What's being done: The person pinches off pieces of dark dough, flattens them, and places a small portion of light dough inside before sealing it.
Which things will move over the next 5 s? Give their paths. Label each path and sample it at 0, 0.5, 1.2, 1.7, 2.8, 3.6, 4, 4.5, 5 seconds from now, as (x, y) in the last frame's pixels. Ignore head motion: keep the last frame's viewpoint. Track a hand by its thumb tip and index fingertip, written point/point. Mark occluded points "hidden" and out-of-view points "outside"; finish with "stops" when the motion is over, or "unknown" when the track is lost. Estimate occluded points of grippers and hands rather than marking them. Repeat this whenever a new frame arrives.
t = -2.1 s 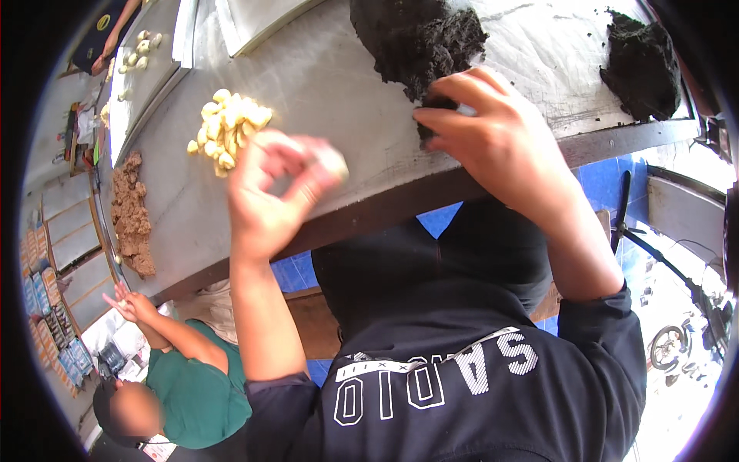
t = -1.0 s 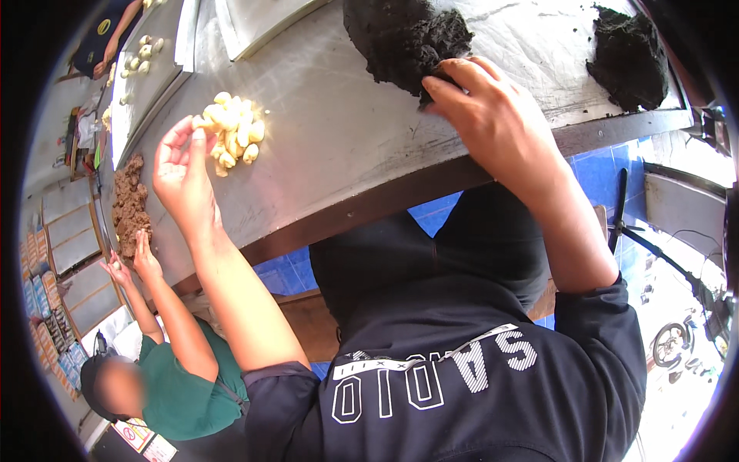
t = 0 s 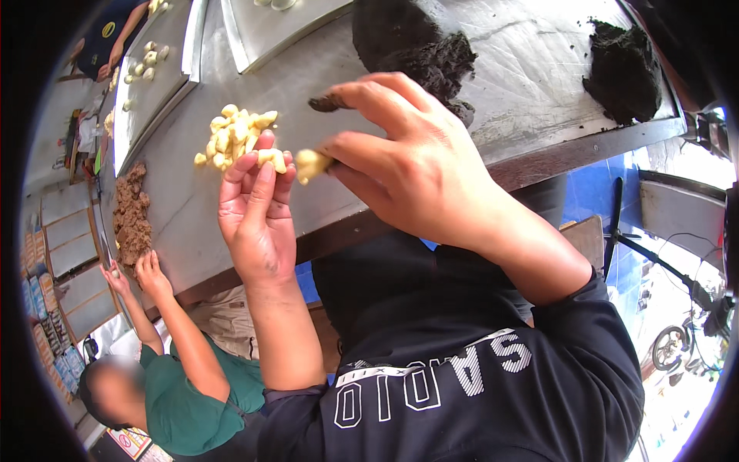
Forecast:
light dough piece: (271, 159) (326, 185) (332, 189) (322, 187) (347, 185) (362, 216) (335, 181) (321, 176) (360, 204)
light dough piece: (309, 164) (295, 142) stops
small dark dough portion: (460, 113) (443, 116) (439, 120) (440, 134) (352, 187) (369, 209) (339, 175) (337, 173) (366, 199)
left hand: (262, 175)/(248, 157) (329, 201)/(322, 176) (338, 80)/(331, 98) (310, 187)/(300, 176) (380, 186)/(357, 169) (395, 206)/(377, 181) (365, 180)/(341, 165) (313, 158)/(338, 162) (415, 227)/(368, 184)
right hand: (337, 164)/(332, 144) (445, 139)/(442, 120) (443, 136)/(449, 125) (449, 154)/(441, 126) (378, 226)/(362, 200) (370, 185)/(346, 151) (439, 112)/(437, 107) (434, 124)/(429, 115) (393, 192)/(375, 141)

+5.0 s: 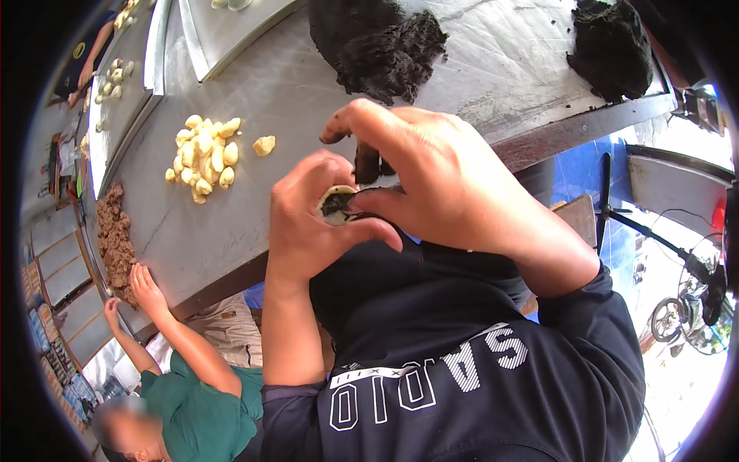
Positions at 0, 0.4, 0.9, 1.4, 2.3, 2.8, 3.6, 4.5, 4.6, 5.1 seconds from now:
light dough piece: (337, 204) (344, 209) (307, 194) (309, 178) (311, 193) (308, 189) (263, 113) hidden hidden hidden
light dough piece: (264, 146) (264, 146) (264, 146) (264, 146) (264, 146) (264, 146) hidden (296, 183) stops
small dark dough portion: hidden hidden hidden hidden (387, 122) (398, 104) (377, 103) (418, 119) (411, 116) (419, 120)
left hand: (396, 225)/(343, 184) (382, 210)/(354, 193) (367, 207)/(328, 198) (330, 182)/(328, 165) (311, 193)/(292, 160) (310, 205)/(303, 189) (252, 156)/(213, 118) (296, 193)/(287, 172) (302, 189)/(296, 160) (334, 77)/(330, 87)
right hand: (370, 191)/(344, 138) (357, 179)/(346, 149) (397, 79)/(389, 65) (412, 114)/(418, 108) (409, 140)/(393, 133) (426, 137)/(400, 115) (399, 135)/(382, 116) (431, 126)/(426, 98) (426, 136)/(416, 113) (420, 126)/(432, 116)

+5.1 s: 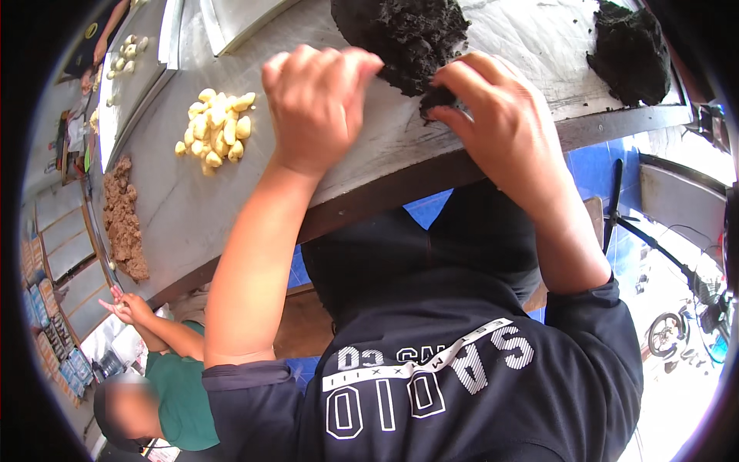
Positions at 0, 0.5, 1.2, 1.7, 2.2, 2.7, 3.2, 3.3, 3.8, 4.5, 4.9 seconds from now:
light dough piece: (308, 156) (306, 157) (318, 160) (345, 191) (317, 164) (355, 175) (307, 150) (318, 152) (310, 160) (348, 150) (339, 169)
small dark dough portion: (439, 103) (447, 100) (328, 154) (346, 189) (326, 163) (357, 170) (310, 145) (320, 147) hidden hidden hidden
left hand: (355, 54)/(350, 64) (287, 146)/(275, 140) (339, 151)/(332, 131) (403, 223)/(359, 173) (315, 143)/(335, 152) (408, 184)/(365, 160) (355, 153)/(337, 161) (370, 175)/(344, 161) (352, 148)/(349, 163) (340, 146)/(322, 91) (339, 171)/(331, 132)
right hand: (439, 109)/(453, 100) (453, 111)/(458, 81) (358, 160)/(342, 127) (359, 168)/(330, 122) (425, 101)/(424, 92) (390, 170)/(381, 148) (474, 34)/(465, 22) (445, 67)/(435, 52) (426, 90)/(400, 71) (418, 98)/(403, 89) (434, 119)/(411, 103)

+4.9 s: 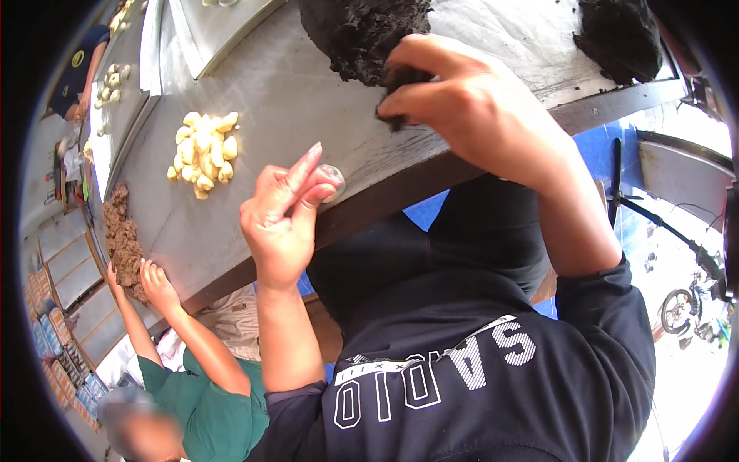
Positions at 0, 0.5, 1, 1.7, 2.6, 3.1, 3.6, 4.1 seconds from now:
light dough piece: hidden hidden hidden hidden hidden (300, 171) (311, 158) (315, 177)
small dark dough portion: (402, 92) (408, 90) (410, 101) (413, 94) (419, 101) (441, 105) (351, 148) (324, 175)
left hand: (330, 185)/(317, 146) (334, 191)/(317, 174) (325, 127)/(315, 135) (242, 133)/(235, 125) (347, 73)/(326, 88) (281, 147)/(266, 135) (278, 156)/(275, 131) (354, 166)/(330, 152)
right hand: (419, 122)/(393, 108) (435, 121)/(405, 97) (428, 124)/(409, 117) (433, 115)/(423, 91) (438, 103)/(436, 96) (443, 110)/(435, 82) (373, 169)/(349, 145) (361, 209)/(340, 194)

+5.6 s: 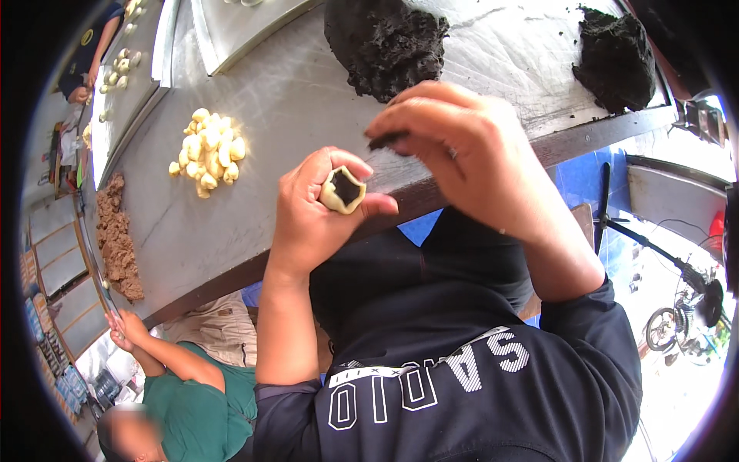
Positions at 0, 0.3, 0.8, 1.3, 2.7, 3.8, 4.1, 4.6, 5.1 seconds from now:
light dough piece: (342, 189) (357, 202) hidden hidden (326, 185) hidden hidden hidden hidden
light dough piece: hidden hidden hidden hidden hidden (189, 149) (252, 181) (308, 179) (331, 187)
small dark dough portion: (344, 188) (359, 196) hidden hidden hidden hidden hidden hidden hidden
small dark dough portion: hidden hidden hidden hidden (340, 119) (425, 109) (436, 102) (427, 105) (434, 103)
left hand: (394, 200)/(359, 178) (406, 216)/(361, 191) (341, 172)/(335, 195) (327, 176)/(321, 166) (320, 186)/(316, 180) (244, 140)/(226, 140) (243, 180)/(241, 174) (326, 197)/(316, 168) (377, 92)/(358, 98)
right hand: (399, 145)/(382, 131) (381, 177)/(380, 139) (455, 27)/(433, 16) (449, 124)/(428, 100) (367, 151)/(359, 141) (443, 148)/(414, 121) (445, 122)/(430, 94) (434, 125)/(431, 108) (435, 124)/(443, 116)

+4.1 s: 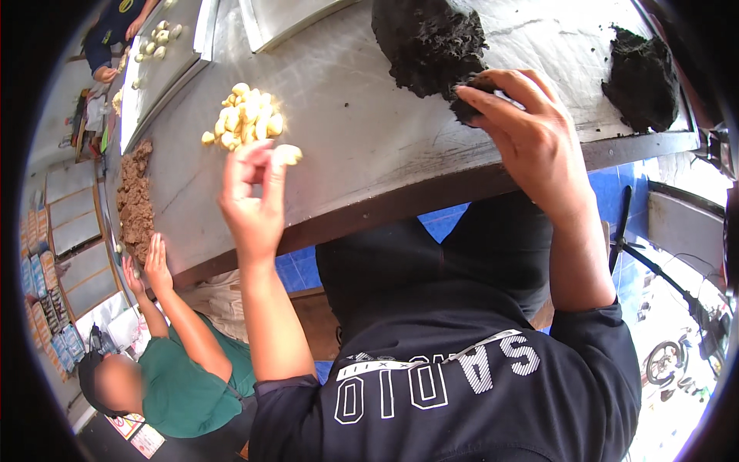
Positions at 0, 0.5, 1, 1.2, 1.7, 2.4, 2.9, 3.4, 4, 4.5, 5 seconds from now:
light dough piece: (286, 155) (341, 160) (363, 170) (367, 178) (395, 235) (395, 235) (395, 235) (395, 235) (334, 178) (343, 145) (373, 145)
small dark dough portion: (471, 100) (462, 103) (468, 102) (457, 102) (470, 100) (487, 113) (477, 109) (473, 109) (448, 122) (422, 135) (454, 120)
left hand: (276, 155)/(274, 150) (356, 181)/(348, 151) (416, 85)/(397, 89) (412, 92)/(401, 96) (276, 250)/(260, 241) (149, 159)/(151, 149) (167, 197)/(169, 181) (148, 198)/(152, 179) (343, 160)/(334, 159) (327, 142)/(337, 125) (352, 135)/(358, 126)
right hand: (477, 121)/(465, 93) (467, 123)/(465, 106) (468, 122)/(476, 115) (453, 124)/(464, 118) (453, 115)/(463, 93) (442, 111)/(452, 90) (444, 115)/(452, 95) (432, 116)/(441, 103) (449, 134)/(450, 118) (445, 139)/(438, 128) (457, 134)/(460, 111)

